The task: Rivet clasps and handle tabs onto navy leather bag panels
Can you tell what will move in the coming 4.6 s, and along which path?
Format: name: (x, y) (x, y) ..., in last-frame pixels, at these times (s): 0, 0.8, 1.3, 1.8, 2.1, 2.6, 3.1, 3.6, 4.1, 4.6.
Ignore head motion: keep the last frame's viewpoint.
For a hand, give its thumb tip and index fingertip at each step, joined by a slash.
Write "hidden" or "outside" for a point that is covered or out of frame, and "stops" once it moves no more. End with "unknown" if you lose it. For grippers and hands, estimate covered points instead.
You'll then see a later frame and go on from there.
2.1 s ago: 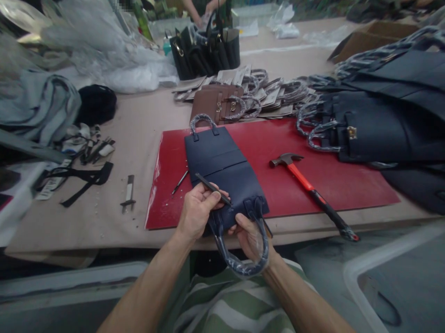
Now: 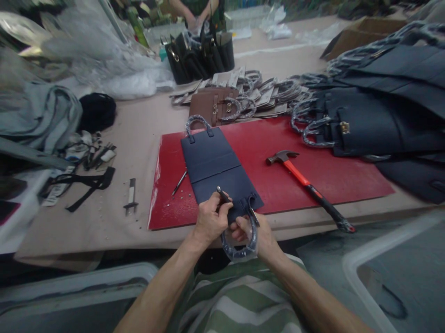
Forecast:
claw hammer with orange handle: (306, 185) (310, 191) (315, 212) (300, 201) (294, 188) stops
flat dark slot punch: (224, 195) (234, 203) (232, 203) (232, 202) (231, 206) (204, 186) (181, 190) (162, 195) (144, 198) (144, 198)
thin round metal hole punch: (180, 182) (180, 182) (180, 182) (180, 182) (180, 182) (180, 182) (180, 182) (151, 170) (166, 171) (227, 196)
left hand: (229, 202)/(231, 199) (234, 208)/(237, 205) (234, 207)/(238, 204) (234, 208)/(237, 206) (235, 207)/(237, 203) (209, 186)/(208, 185) unknown
right hand: (235, 216)/(235, 227) (302, 190)/(305, 190) (302, 209)/(312, 218) (296, 209)/(305, 213) (286, 185)/(287, 185) (245, 215)/(238, 192) (240, 206)/(240, 187) (239, 205)/(239, 186) (239, 209)/(238, 188) (238, 209)/(238, 188)

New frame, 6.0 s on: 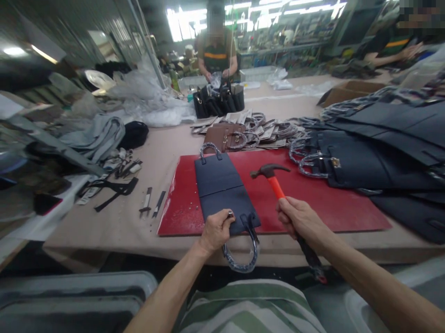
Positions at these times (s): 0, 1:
right hand: (278, 198)/(282, 209) (284, 206)/(286, 214)

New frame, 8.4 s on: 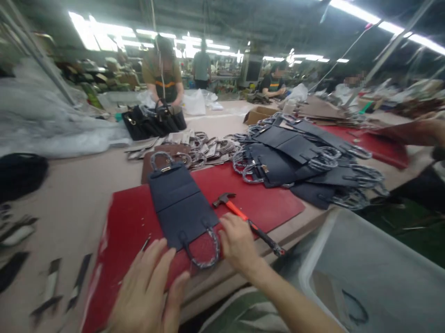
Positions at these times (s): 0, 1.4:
left hand: (186, 275)/(178, 251) (200, 290)/(206, 273)
right hand: (223, 234)/(218, 226) (214, 244)/(204, 235)

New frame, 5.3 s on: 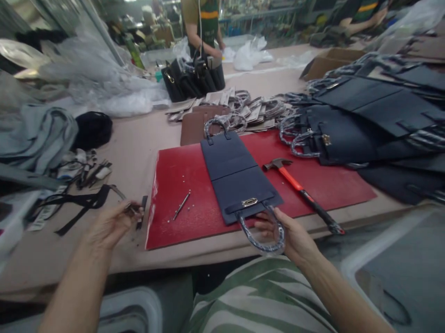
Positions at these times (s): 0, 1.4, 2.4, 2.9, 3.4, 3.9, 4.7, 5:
two-pronged metal punch: (127, 201) (212, 188) (213, 190) (216, 192) (214, 192) (216, 192) (227, 207) (231, 205)
left hand: (136, 202)/(135, 201) (222, 192)/(224, 191) (222, 195)/(224, 194) (227, 199)/(229, 197) (226, 199)/(227, 197) (225, 201)/(228, 198) (231, 212)/(233, 208) (232, 212)/(235, 208)
right hand: (273, 209)/(265, 211) (243, 218)/(240, 223) (242, 216)/(239, 223) (238, 217)/(239, 223) (241, 221)/(238, 226) (236, 216)/(235, 223) (279, 248)/(275, 258) (301, 193)/(310, 192)

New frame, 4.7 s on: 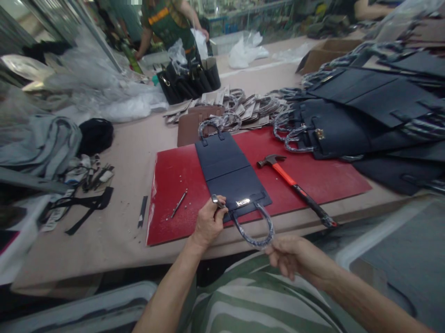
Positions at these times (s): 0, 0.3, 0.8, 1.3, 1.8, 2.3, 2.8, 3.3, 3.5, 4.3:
claw hammer with orange handle: (293, 185) (292, 184) (308, 168) (304, 179) (302, 186) (300, 189) stops
two-pronged metal punch: (218, 203) (222, 200) (223, 199) (224, 200) (224, 202) (214, 204) (200, 198) (233, 180) stops
left hand: (223, 208)/(226, 204) (225, 207)/(228, 204) (225, 207)/(229, 206) (226, 208)/(230, 207) (226, 208)/(229, 205) (221, 206)/(224, 203) (212, 201)/(214, 198) (244, 184)/(246, 184) (244, 183)/(246, 183) (246, 186)/(248, 186)
right hand: (270, 240)/(266, 250) (292, 187)/(300, 186) (291, 174)/(294, 187) unknown

